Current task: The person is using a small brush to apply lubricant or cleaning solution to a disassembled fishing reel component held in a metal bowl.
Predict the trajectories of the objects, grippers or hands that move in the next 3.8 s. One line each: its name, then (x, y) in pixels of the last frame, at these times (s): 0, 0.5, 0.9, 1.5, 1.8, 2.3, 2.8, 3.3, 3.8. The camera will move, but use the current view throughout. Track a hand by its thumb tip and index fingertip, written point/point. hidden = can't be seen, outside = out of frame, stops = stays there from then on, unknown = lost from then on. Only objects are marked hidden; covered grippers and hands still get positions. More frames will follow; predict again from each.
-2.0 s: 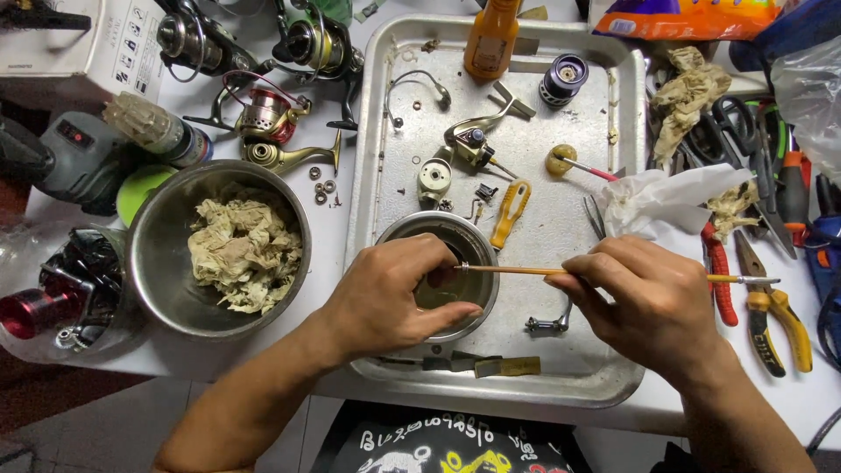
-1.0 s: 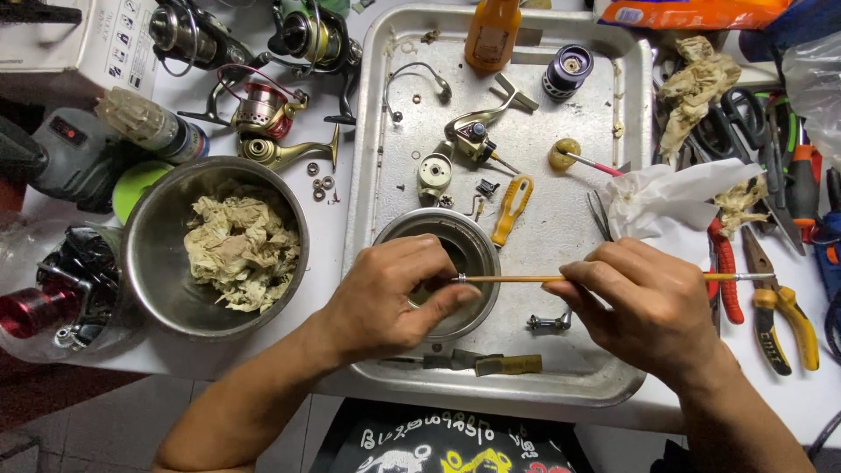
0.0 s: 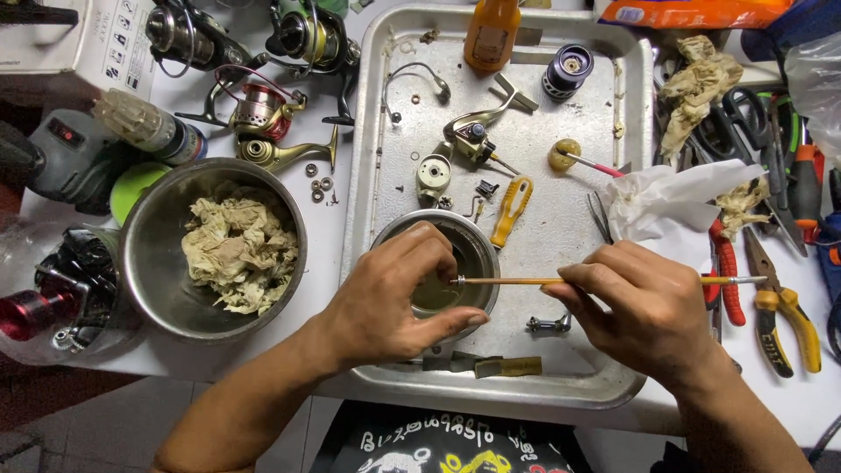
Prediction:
thin yellow-handled paintbrush: (610, 280) (608, 277) (593, 280) (613, 284) (615, 284) (620, 290) (633, 287) (636, 290) (603, 295)
left hand: (482, 319)/(448, 283) (468, 301)/(458, 262) (476, 308)/(472, 277) (473, 300)/(465, 281) (475, 293)/(470, 275) (476, 291)/(466, 274) (479, 301)/(467, 290) (473, 300)/(446, 311) (463, 303)/(433, 315)
right hand: (548, 286)/(566, 279) (553, 282)/(567, 277) (551, 289)/(558, 282) (563, 293)/(580, 286) (556, 288)/(570, 282) (543, 294)/(561, 285) (539, 290)/(556, 288) (543, 286)/(560, 289) (541, 305)/(539, 287)

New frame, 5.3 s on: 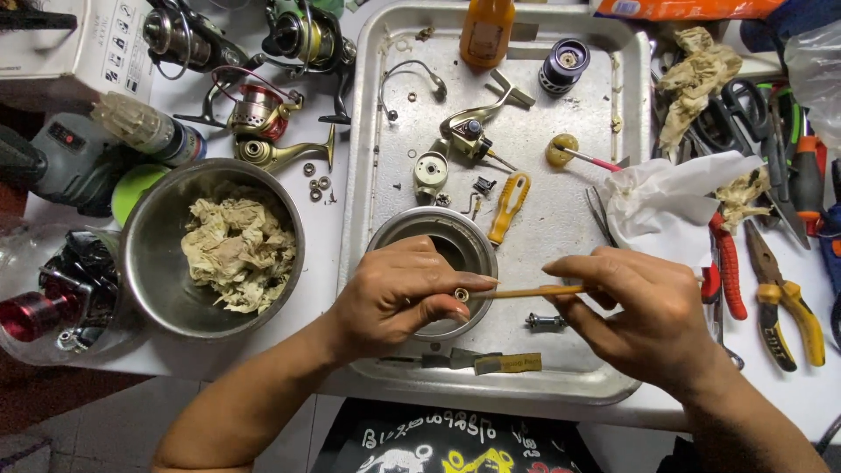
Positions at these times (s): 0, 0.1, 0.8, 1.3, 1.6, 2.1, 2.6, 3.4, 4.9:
thin yellow-handled paintbrush: (585, 288) (574, 303) (533, 281) (534, 290) (678, 254) (659, 303) (673, 316) (663, 319) (697, 250)
left hand: (467, 309)/(489, 283) (466, 303)/(493, 282) (461, 300)/(463, 271) (463, 308)/(464, 279) (462, 302)/(460, 276) (467, 293)/(465, 269) (468, 292)/(464, 272) (473, 295)/(470, 275) (416, 249)/(406, 262)
right hand: (553, 293)/(552, 272) (522, 312)/(525, 277) (480, 294)/(482, 301) (482, 302)/(483, 308) (720, 224)/(625, 215) outside/(724, 301) (644, 301)/(621, 295) (621, 304)/(592, 297) (641, 231)/(628, 247)

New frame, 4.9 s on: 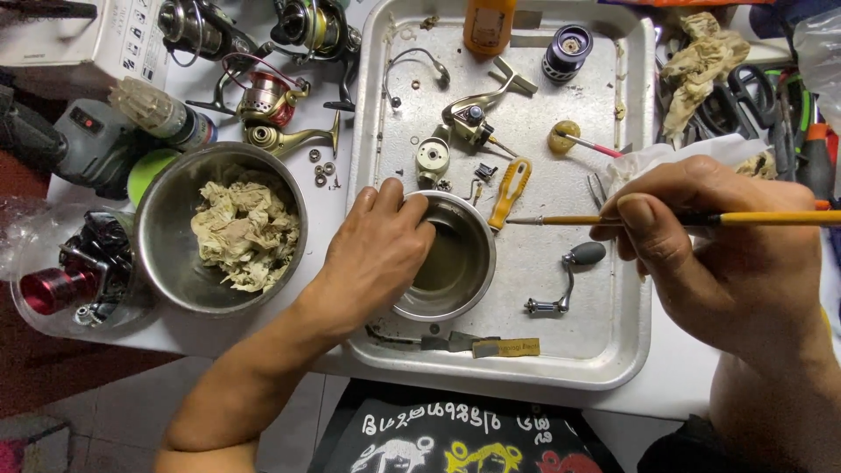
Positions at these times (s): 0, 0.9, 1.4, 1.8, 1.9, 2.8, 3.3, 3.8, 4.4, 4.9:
thin yellow-handled paintbrush: (683, 219) (681, 216) (637, 232) (624, 207) (621, 218) (604, 289) (615, 263) (614, 298) (619, 283) (632, 287)
left hand: (416, 232)/(407, 245) (442, 255)/(433, 246) (439, 268)/(440, 250) (433, 264)/(442, 244) (432, 262)/(443, 246) (435, 272)/(437, 252) (445, 268)/(441, 248) (442, 267)/(442, 250) (437, 264)/(440, 244) (440, 259)/(443, 241)
right hand: (628, 201)/(617, 220) (623, 196)/(612, 216) (541, 260)/(541, 245) (551, 230)/(543, 239) (559, 220)/(538, 225) (518, 282)/(510, 269) (518, 261)/(522, 259) (512, 286)/(517, 264) (553, 273)/(541, 259) (567, 263)/(558, 256)

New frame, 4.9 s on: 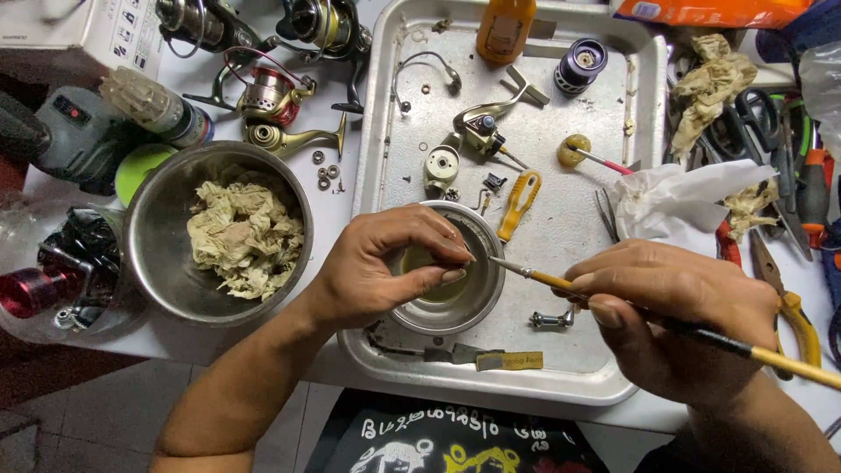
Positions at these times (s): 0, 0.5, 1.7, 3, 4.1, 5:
thin yellow-handled paintbrush: (668, 323) (654, 306) (656, 284) (661, 306) (657, 307) (656, 286)
small metal ball bearing: (467, 264) (466, 273) (470, 278) (474, 285) stops
left hand: (457, 277)/(462, 260) (460, 287)/(465, 245) (463, 294)/(464, 248) (470, 298)/(471, 261) (464, 304)/(471, 257) (471, 304)/(466, 266)
right hand: (600, 295)/(587, 285) (585, 293)/(565, 287) (580, 274)/(557, 282) (576, 294)/(559, 289) (577, 297)/(554, 297) (577, 280)/(559, 286)

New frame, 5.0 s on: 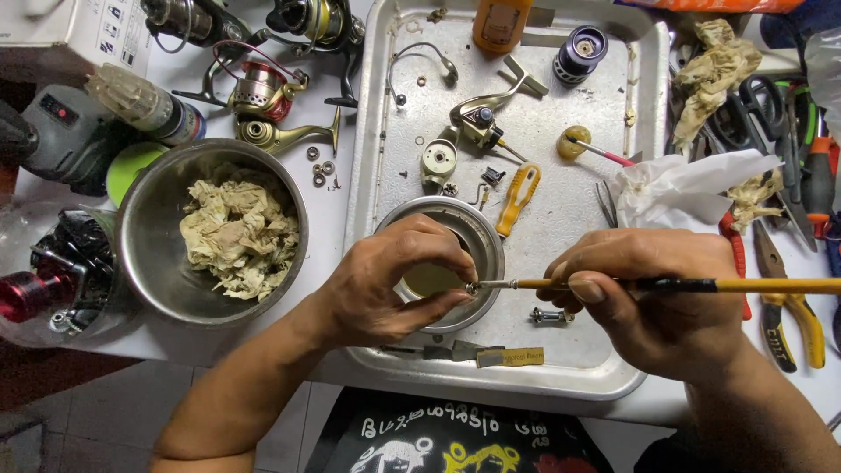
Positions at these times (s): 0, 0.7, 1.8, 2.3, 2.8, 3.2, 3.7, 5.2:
thin yellow-handled paintbrush: (660, 284) (660, 276) (664, 312) (669, 328) (664, 337) (665, 330) (663, 320) (662, 312)
small metal ball bearing: (472, 286) (472, 287) (470, 268) (462, 260) (468, 268) (471, 270) (472, 271) (467, 265)
left hand: (470, 302)/(463, 265) (466, 300)/(462, 260) (462, 278)/(470, 260) stops
right hand: (578, 279)/(560, 284) (583, 269)/(560, 277) (590, 294)/(570, 288) (600, 310)/(577, 285) (579, 315)/(562, 291) (575, 308)/(566, 295) (575, 300)/(567, 288) (590, 290)/(569, 283)

